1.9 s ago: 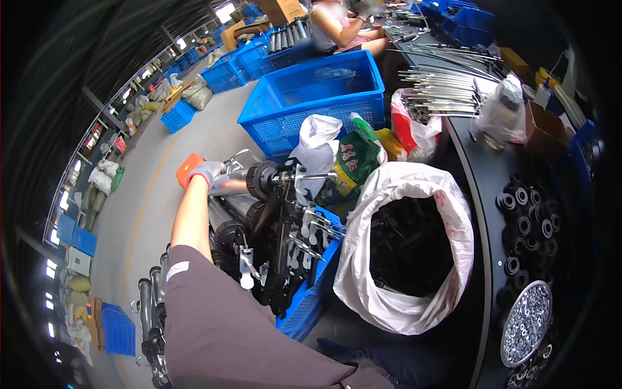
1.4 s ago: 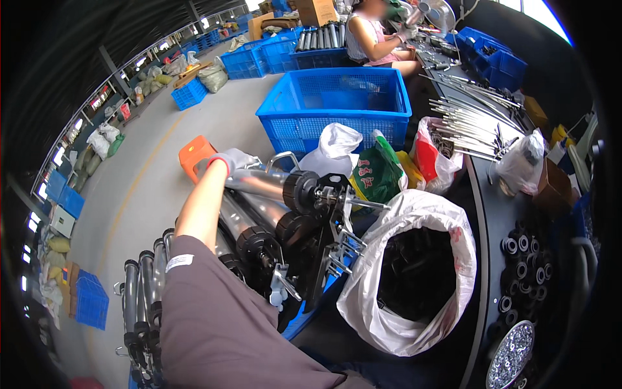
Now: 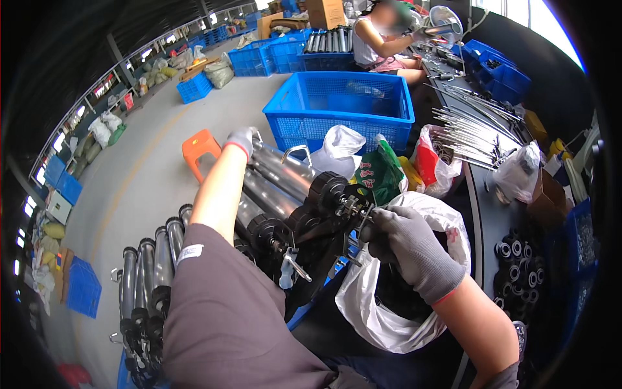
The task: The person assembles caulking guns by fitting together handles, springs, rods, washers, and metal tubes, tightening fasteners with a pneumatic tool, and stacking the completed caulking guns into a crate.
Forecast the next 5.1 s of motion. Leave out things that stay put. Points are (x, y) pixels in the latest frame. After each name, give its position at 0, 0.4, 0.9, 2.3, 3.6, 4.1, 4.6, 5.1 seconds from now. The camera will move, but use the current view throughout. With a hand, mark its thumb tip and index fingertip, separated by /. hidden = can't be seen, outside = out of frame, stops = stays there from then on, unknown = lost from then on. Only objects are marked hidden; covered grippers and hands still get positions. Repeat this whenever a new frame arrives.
assembled caulking gun with metal tube: (313, 187) (323, 178) (310, 176) hidden hidden hidden hidden hidden
left hand: (256, 131)/(255, 137) (271, 135)/(264, 139) (248, 142)/(245, 141) (390, 301)/(383, 290) outside unknown
right hand: (376, 206)/(366, 225) (406, 211)/(391, 219) (481, 368)/(467, 366) unknown

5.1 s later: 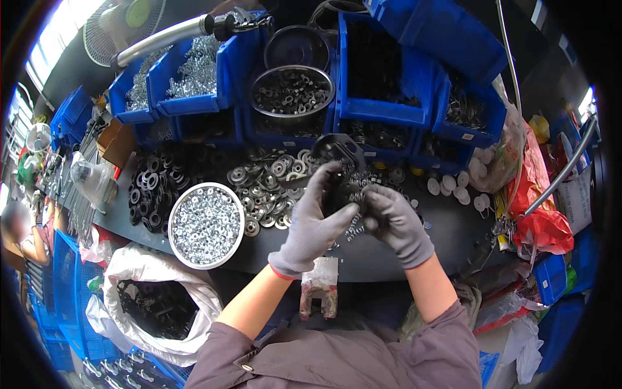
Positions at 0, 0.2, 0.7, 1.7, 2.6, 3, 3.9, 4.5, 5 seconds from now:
black caulking gun handle: (340, 175) (349, 174) (365, 159) (365, 171) (351, 189) (361, 187) (345, 187) (343, 187) (336, 191)
small coil spring: (358, 196) (360, 195) (366, 184) (375, 188) (369, 198) (376, 198) (347, 202) (345, 203) (340, 206)
left hand: (353, 207)/(337, 164) (353, 206)/(344, 170) (363, 173)/(355, 147) (369, 197)/(360, 174) (361, 209)/(348, 184) (365, 210)/(353, 184) (345, 207)/(344, 193) (337, 208)/(341, 194) (334, 210)/(337, 196)
right hand: (368, 190)/(362, 194) (368, 195)/(360, 201) (369, 195)/(373, 185) (377, 196)/(380, 196) (377, 203)/(373, 203) (412, 194)/(396, 194) (413, 201)/(415, 194) (374, 273)/(375, 267) (380, 265)/(375, 259)

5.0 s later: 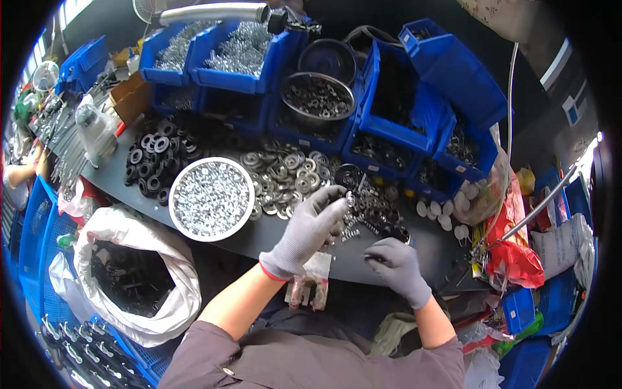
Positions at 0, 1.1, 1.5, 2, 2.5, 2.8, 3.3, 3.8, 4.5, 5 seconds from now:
black caulking gun handle: (348, 185) (353, 191) (343, 195) (334, 173) (318, 169) (312, 173) (323, 185) (332, 202) (333, 203) (329, 199)
silver release lever plate: hidden (362, 196) (358, 175) (336, 174) (307, 171) (296, 159) (301, 180) (313, 204) (310, 221) (310, 217)
small metal nut: hidden hidden hidden hidden hidden hidden hidden (356, 208) (337, 211) hidden
left hand: (346, 200)/(346, 190) (356, 193)/(361, 193) (355, 192)/(362, 175) (328, 194)/(336, 171) (303, 193)/(312, 169) (278, 176)/(305, 174) (285, 199)/(305, 206) (309, 222)/(326, 192) (310, 242)/(319, 224) (313, 232)/(310, 227)
right hand: (369, 264)/(366, 257) (363, 226)/(361, 215) (360, 209)/(357, 194) (375, 218)/(376, 208) (362, 202)/(361, 198) (369, 259)/(371, 247) (363, 257)/(362, 250) (363, 214)/(363, 209) (346, 213)/(338, 210) (352, 217)/(348, 209)

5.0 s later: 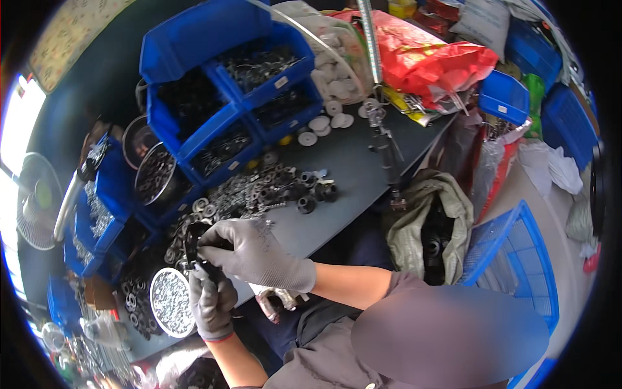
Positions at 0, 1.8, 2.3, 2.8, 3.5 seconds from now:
black caulking gun handle: (197, 248) (207, 249) (233, 252) (201, 282) (181, 299)
long steel rod: hidden (476, 112) hidden hidden (273, 235)
left hand: (204, 281)/(211, 273) (220, 281)/(204, 255) (250, 267)/(232, 227) (218, 291)/(201, 258) (176, 327)/(197, 333)
right hand: (206, 252)/(205, 245) (484, 145)/(493, 133) (497, 127)/(501, 109) unknown

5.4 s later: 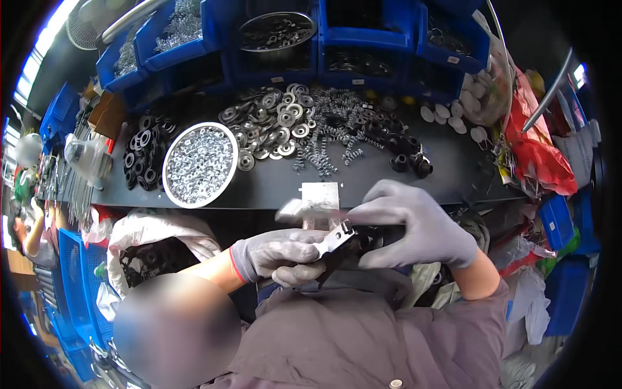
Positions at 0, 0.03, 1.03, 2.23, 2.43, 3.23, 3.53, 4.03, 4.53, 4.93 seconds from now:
black caulking gun handle: (355, 243) (354, 247) (343, 241) (244, 191) (264, 203) (313, 222) (319, 224) (319, 230) (319, 240) (355, 250)
silver release lever plate: (334, 239) (332, 244) (324, 243) (221, 198) (236, 215) (288, 224) (295, 224) (300, 224) (296, 232) (335, 252)
long steel rod: (326, 213) (335, 233) (387, 186) (394, 202) (391, 217) (398, 228) (392, 231) (406, 235) (384, 247) (323, 216)
left hand: (313, 246)/(347, 251) (315, 247)/(346, 251) (303, 254)/(336, 253) (195, 222)/(247, 222) (220, 223)/(269, 197) (262, 229)/(324, 224) (271, 231)/(331, 234) (275, 228)/(329, 234) (272, 242)/(323, 240) (316, 262)/(348, 262)
right hand: (375, 255)/(368, 218) (364, 260)/(353, 224) (352, 252)/(336, 224) (402, 211)/(399, 185) (414, 236)/(404, 213) (406, 237)/(391, 218) (404, 243)/(389, 227) (399, 237)/(388, 218) (393, 258)/(383, 243) (360, 263)/(354, 219)

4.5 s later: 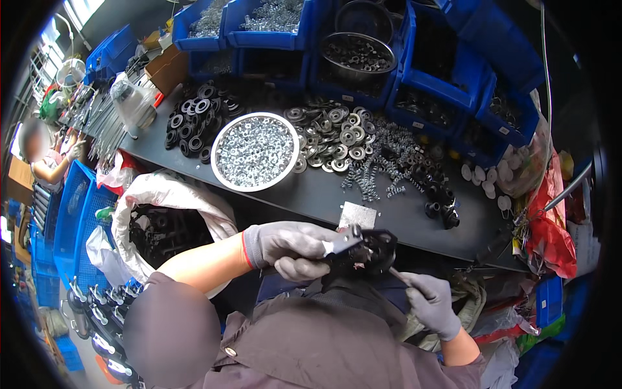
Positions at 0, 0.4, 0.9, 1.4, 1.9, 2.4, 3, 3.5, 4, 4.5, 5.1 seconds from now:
black caulking gun handle: (362, 255) (389, 272) (376, 275) (386, 268) (373, 273) (382, 269) (380, 269) (346, 226) (354, 259) (363, 263) (380, 276)
silver release lever plate: (342, 242) (370, 270) (368, 267) (365, 264) (361, 264) (370, 262) (376, 256) (320, 223) (330, 250) (351, 252) (363, 271)
long steel rod: (403, 279) (372, 234) (377, 261) (421, 238) (401, 259) (399, 249) (390, 264) (426, 265) (407, 278) (408, 281) (347, 248)
left hand: (322, 245)/(360, 256) (354, 274)/(376, 282) (347, 268)/(374, 273) (350, 266)/(369, 275) (346, 268)/(375, 270) (353, 262)/(379, 268) (359, 265)/(365, 273) (299, 221)/(353, 235) (311, 249)/(359, 265) (334, 250)/(364, 270) (349, 271)/(366, 284)
right hand: (408, 291)/(403, 275) (391, 284)/(397, 245) (383, 285)/(388, 262) (386, 282)/(388, 255) (385, 278)/(393, 253) (395, 282)/(392, 253) (389, 280)/(392, 255) (438, 286)/(436, 269) (415, 288)/(411, 275) (416, 289)/(408, 279) (379, 291)/(382, 259)

